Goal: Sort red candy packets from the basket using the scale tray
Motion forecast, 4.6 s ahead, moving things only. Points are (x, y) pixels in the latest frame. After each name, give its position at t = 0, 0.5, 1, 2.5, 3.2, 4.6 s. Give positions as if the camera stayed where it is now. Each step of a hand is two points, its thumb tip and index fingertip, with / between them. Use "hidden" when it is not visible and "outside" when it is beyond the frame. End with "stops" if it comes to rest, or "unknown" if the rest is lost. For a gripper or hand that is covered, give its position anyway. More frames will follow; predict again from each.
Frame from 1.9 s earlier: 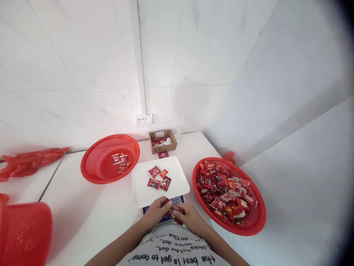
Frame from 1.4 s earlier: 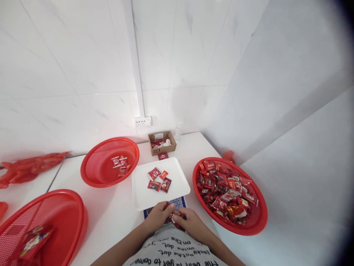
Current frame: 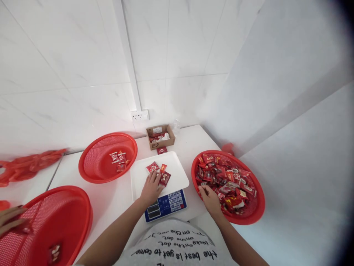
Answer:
red candy packet with white label: hidden hidden hidden (158, 191) (147, 173) hidden
left hand: (162, 185)/(161, 174) (168, 179)/(164, 167) (162, 196)/(161, 183) (161, 192)/(161, 192) (147, 176)/(146, 171) (166, 179)/(160, 168)
right hand: (200, 187)/(199, 190) (200, 186)/(199, 190) (204, 190)/(204, 181) (176, 198)/(176, 203) (203, 192)/(200, 191) (203, 192)/(200, 192)

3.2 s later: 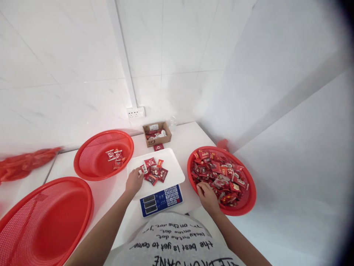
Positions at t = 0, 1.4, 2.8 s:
dark red candy packet: (162, 174) (159, 168) (161, 168)
left hand: (143, 173)/(143, 168) (163, 175)/(157, 165) (164, 175)/(160, 164)

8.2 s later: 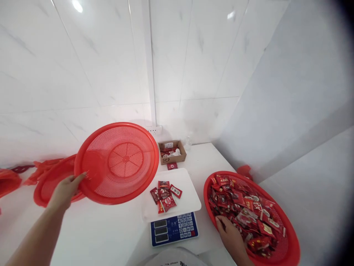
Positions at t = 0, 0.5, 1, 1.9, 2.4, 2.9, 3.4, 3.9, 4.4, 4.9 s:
small orange-red candy: (160, 208) (160, 208) (160, 208) (160, 208) (160, 208) (160, 208) (160, 208) (162, 206) (137, 164) (136, 160)
dark red candy packet: (155, 195) (155, 195) (155, 195) (155, 195) (157, 192) (151, 197) (133, 170) stops

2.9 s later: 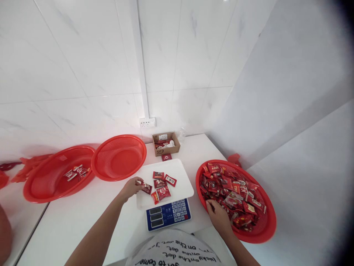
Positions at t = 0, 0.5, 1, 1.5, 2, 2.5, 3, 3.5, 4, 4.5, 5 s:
red candy packet with round white logo: (163, 192) (163, 192) (163, 192) (163, 192) (163, 192) (163, 192) (163, 192) (164, 193) (141, 165) (127, 152) (127, 152)
small orange-red candy: (155, 197) (155, 197) (155, 195) (128, 156) (125, 149) stops
dark red candy packet: (159, 183) (159, 183) (159, 183) (159, 183) (159, 183) (159, 183) (159, 179) (132, 152) stops
dark red candy packet: (159, 175) (159, 175) (159, 175) (159, 175) (160, 175) (148, 165) (138, 157) stops
dark red candy packet: (146, 188) (127, 161) stops
red candy packet with white label: (170, 180) (170, 180) (170, 180) (170, 180) (170, 180) (170, 180) (170, 180) (170, 180) (170, 180) (174, 180) (145, 165)
left hand: (145, 186)/(144, 182) (149, 183)/(147, 181) (157, 199)/(156, 191) (137, 162)/(133, 158) (159, 178)/(160, 173) (150, 166)/(147, 162) (159, 180)/(156, 177) (167, 191)/(164, 182) (147, 169)/(146, 168) (171, 183)/(175, 178) (145, 167)/(147, 163)

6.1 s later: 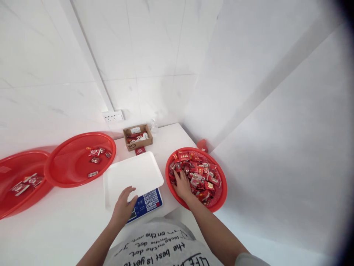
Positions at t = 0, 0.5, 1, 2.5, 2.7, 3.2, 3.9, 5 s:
red and white patterned candy packet: hidden hidden hidden (98, 193) (96, 193) (106, 199) (106, 203) (106, 186)
left hand: (135, 195)/(135, 189) (147, 200)/(148, 195) (137, 202)/(139, 197) (123, 186)/(124, 186) (121, 188)/(123, 187) (128, 194)/(130, 190) (126, 195)/(128, 192) (151, 191)/(155, 178)
right hand: (175, 184)/(175, 171) (176, 182)/(175, 175) (179, 178)/(177, 172) (151, 178)/(154, 170) (164, 182)/(166, 174) (176, 190)/(175, 185) (174, 179)/(174, 175) (170, 191)/(171, 182)

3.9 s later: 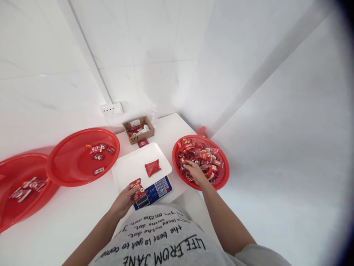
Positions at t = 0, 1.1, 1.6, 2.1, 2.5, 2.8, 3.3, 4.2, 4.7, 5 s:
large red and yellow candy packet: (153, 168) (149, 165) (141, 161) (140, 160) (141, 161) (142, 160) (139, 157) stops
red and white patterned candy packet: (138, 190) (136, 174) stops
small dark red candy packet: hidden (163, 164) (162, 160) (153, 166) stops
left hand: (140, 185)/(140, 182) (162, 179)/(164, 166) (163, 165)/(162, 154) (154, 174)/(155, 164) (140, 179)/(136, 168) (146, 171)/(145, 161) (152, 165)/(148, 156) (135, 156)/(134, 149) (148, 169)/(145, 159) (150, 171)/(148, 161)
right hand: (183, 165)/(181, 161) (179, 176)/(178, 169) (179, 176)/(178, 169) (180, 177)/(179, 170) (180, 177)/(179, 169) (180, 177)/(179, 169) (180, 177)/(179, 169) (180, 177)/(179, 169) (180, 177)/(179, 169) (181, 168)/(181, 164)

